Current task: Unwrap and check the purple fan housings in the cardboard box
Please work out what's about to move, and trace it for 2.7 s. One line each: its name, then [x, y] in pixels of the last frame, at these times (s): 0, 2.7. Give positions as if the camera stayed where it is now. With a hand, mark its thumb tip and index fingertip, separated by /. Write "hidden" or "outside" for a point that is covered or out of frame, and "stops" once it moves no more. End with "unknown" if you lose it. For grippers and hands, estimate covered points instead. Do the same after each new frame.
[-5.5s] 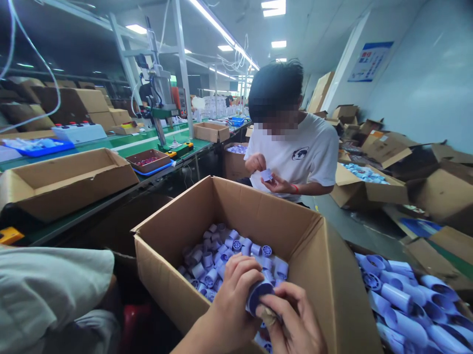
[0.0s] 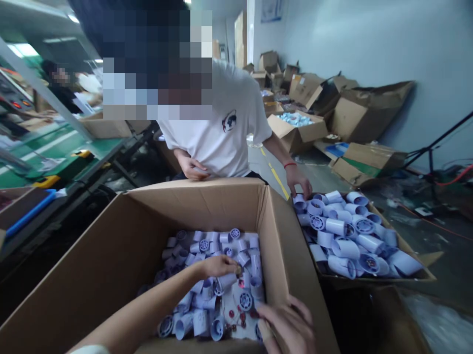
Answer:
small round component with red wire: [240, 279] outside
left hand: [245, 272]/[241, 282] outside
right hand: [265, 321]/[255, 308] outside

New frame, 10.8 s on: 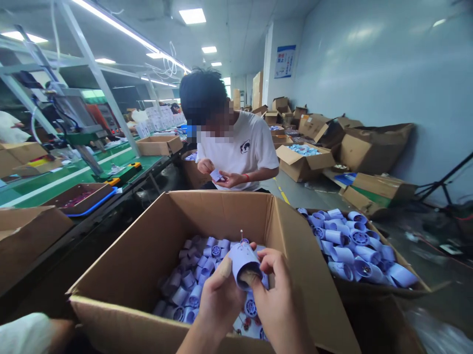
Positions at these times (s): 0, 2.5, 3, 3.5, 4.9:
left hand: [235, 259]/[245, 246] [217, 304]/[215, 302] [224, 302]/[220, 297] [220, 274]/[219, 271] [206, 248]/[210, 235]

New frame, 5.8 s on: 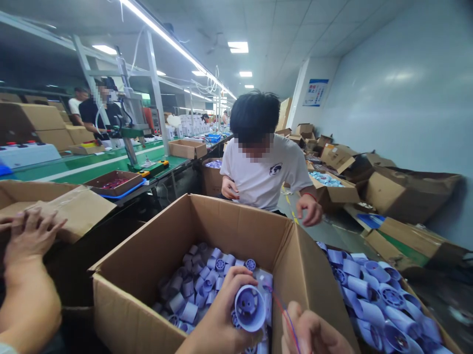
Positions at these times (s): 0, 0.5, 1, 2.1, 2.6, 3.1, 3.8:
purple fan housing: [250, 307] [242, 304] [228, 344] [223, 314] [223, 288] [236, 290] [249, 295]
small round component with red wire: hidden [302, 332] [288, 320] hidden hidden [265, 300] hidden
left hand: [255, 336]/[259, 292] [236, 332]/[253, 297] outside/[254, 316] [216, 352]/[228, 301] [208, 290]/[221, 265] [222, 294]/[232, 263] [236, 299]/[247, 270]

